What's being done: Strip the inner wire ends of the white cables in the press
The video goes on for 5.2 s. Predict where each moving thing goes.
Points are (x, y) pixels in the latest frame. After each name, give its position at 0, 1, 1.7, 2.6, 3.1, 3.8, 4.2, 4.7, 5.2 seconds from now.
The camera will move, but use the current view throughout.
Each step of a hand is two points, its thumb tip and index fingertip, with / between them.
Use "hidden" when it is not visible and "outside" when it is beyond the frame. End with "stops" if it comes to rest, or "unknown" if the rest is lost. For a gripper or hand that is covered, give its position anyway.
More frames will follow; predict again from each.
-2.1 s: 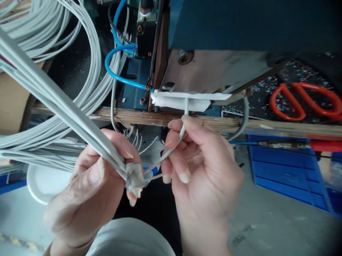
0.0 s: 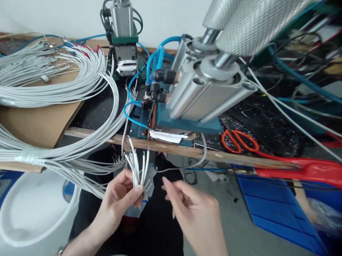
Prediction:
taped bundle of short white cables: (138, 183) (140, 203) (137, 188) (134, 177) (137, 172) (137, 171) (138, 171) (137, 173) (132, 170)
left hand: (142, 181)/(139, 188) (157, 203)/(148, 218) (150, 180)/(148, 196) (133, 171)/(139, 176) (136, 166)/(143, 169) (138, 166)/(144, 168) (135, 168)/(143, 170) (131, 169)/(144, 172) (134, 171)/(138, 171)
right hand: (162, 181)/(167, 201) (159, 201)/(173, 202) (157, 176)/(153, 177) (168, 144)/(167, 156) (170, 142)/(171, 156) (169, 141)/(171, 155) (170, 141)/(170, 154) (170, 143)/(169, 154) (160, 180)/(163, 187)

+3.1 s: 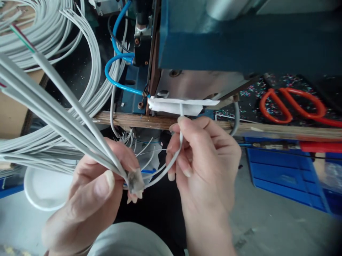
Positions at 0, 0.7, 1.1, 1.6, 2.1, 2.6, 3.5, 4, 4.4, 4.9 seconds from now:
taped bundle of short white cables: (121, 174) (124, 170) (124, 171) (122, 174) (124, 161) (132, 169) (124, 208) (126, 181) (103, 174) (109, 170)
left hand: (112, 172)/(130, 171) (119, 168)/(134, 166) (112, 174)/(131, 172) (107, 174)/(132, 176) (123, 165)/(131, 162) (134, 175)/(134, 180) (150, 200)/(144, 209) (143, 173)/(143, 186) (115, 164)/(124, 181) (123, 165)/(130, 179)
right hand: (180, 116)/(182, 138) (178, 115)/(181, 137) (179, 114)/(180, 136) (179, 117)/(178, 136) (164, 168)/(167, 179) (160, 168)/(170, 191) (152, 198)/(176, 203) (147, 174)/(143, 178) (173, 139)/(173, 155) (181, 119)/(184, 135)

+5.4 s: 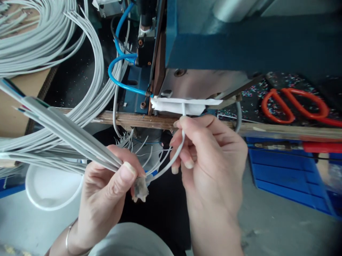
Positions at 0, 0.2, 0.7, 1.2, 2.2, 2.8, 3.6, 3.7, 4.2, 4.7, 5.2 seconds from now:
taped bundle of short white cables: (118, 166) (117, 165) (116, 167) (124, 170) (130, 167) (128, 168) (137, 192) (136, 191) (143, 180) (151, 200) (138, 225)
left hand: (129, 162)/(137, 177) (129, 162)/(137, 177) (128, 164)/(136, 178) (111, 172)/(133, 166) (132, 169)/(134, 174) (133, 171)/(131, 174) (144, 184)/(141, 191) (141, 184)/(139, 189) (148, 183)/(149, 185) (155, 197)/(149, 199) (164, 225)/(152, 227)
right hand: (180, 115)/(184, 133) (179, 116)/(184, 132) (179, 117)/(183, 132) (174, 135)/(178, 149) (168, 181)/(167, 191) (160, 189)/(161, 202) (152, 164)/(152, 169) (154, 164)/(158, 173) (175, 169)/(184, 181) (167, 174)/(168, 175) (173, 230)/(196, 227)

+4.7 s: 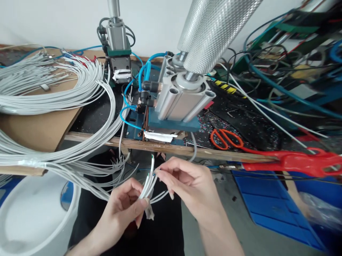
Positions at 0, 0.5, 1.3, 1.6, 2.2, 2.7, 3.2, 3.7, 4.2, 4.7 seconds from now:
taped bundle of short white cables: (146, 194) (137, 209) (142, 214) (133, 198) (134, 200) (132, 201) (131, 201) (130, 189) (127, 172) (130, 167)
left hand: (148, 194)/(144, 202) (154, 208)/(146, 221) (157, 210)/(148, 224) (148, 188)/(143, 204) (149, 191)/(144, 207) (148, 192)/(142, 209) (146, 190)/(146, 209) (143, 179)/(145, 195) (121, 173)/(133, 175) (131, 167)/(135, 168)
right hand: (154, 173)/(155, 174) (157, 201)/(170, 203) (162, 203)/(177, 210) (151, 176)/(156, 182) (152, 186)/(159, 186) (155, 185)/(159, 189) (151, 170)/(159, 181) (149, 174)/(145, 177) (161, 143)/(160, 150) (163, 142)/(163, 152)

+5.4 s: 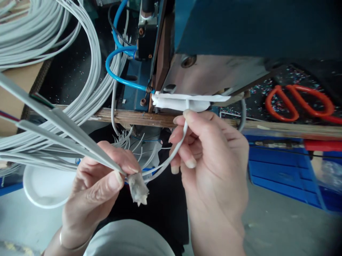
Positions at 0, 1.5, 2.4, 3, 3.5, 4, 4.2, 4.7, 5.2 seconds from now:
taped bundle of short white cables: (119, 169) (124, 167) (149, 194) (139, 197) (144, 194) (141, 203) (128, 193) (112, 210) (108, 227)
orange-handled scissors: (289, 97) (289, 97) (289, 97) (289, 97) (289, 97) (289, 97) (289, 97) hidden (171, 221)
left hand: (125, 170)/(134, 173) (128, 171)/(132, 167) (152, 191)/(152, 193) (140, 184)/(141, 187) (147, 187)/(143, 188) (161, 197)/(154, 204) (142, 177)/(149, 184) (134, 183)/(145, 182) (125, 189)/(141, 198)
right hand: (183, 102)/(182, 128) (171, 162)/(170, 174) (164, 167)/(158, 165) (157, 184)/(162, 194) (160, 185)/(165, 190) (156, 193)/(174, 203) (297, 100)/(286, 109) outside (166, 201)/(195, 233)

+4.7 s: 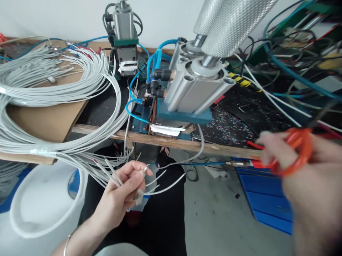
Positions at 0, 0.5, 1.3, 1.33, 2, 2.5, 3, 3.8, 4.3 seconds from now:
taped bundle of short white cables: (130, 186) (127, 195) (126, 197) (126, 197) (123, 201) (125, 203) (137, 196) (143, 197) (149, 210)
orange-handled scissors: (302, 141) (163, 202) (162, 202) (161, 201) (166, 203) (162, 207) (189, 174) (233, 121) (233, 121)
left hand: (144, 168)/(148, 174) (138, 173)/(146, 182) (138, 177)/(146, 186) (139, 177)/(146, 186) (135, 179)/(144, 187) (138, 184)/(147, 190) (150, 183)/(159, 190) (159, 194)/(155, 197) (160, 204)/(159, 222)
right hand: (253, 137)/(254, 145) (161, 194)/(178, 207) (162, 192)/(174, 212) (162, 192)/(173, 213) (157, 192)/(171, 208) (163, 198)/(176, 210) unknown

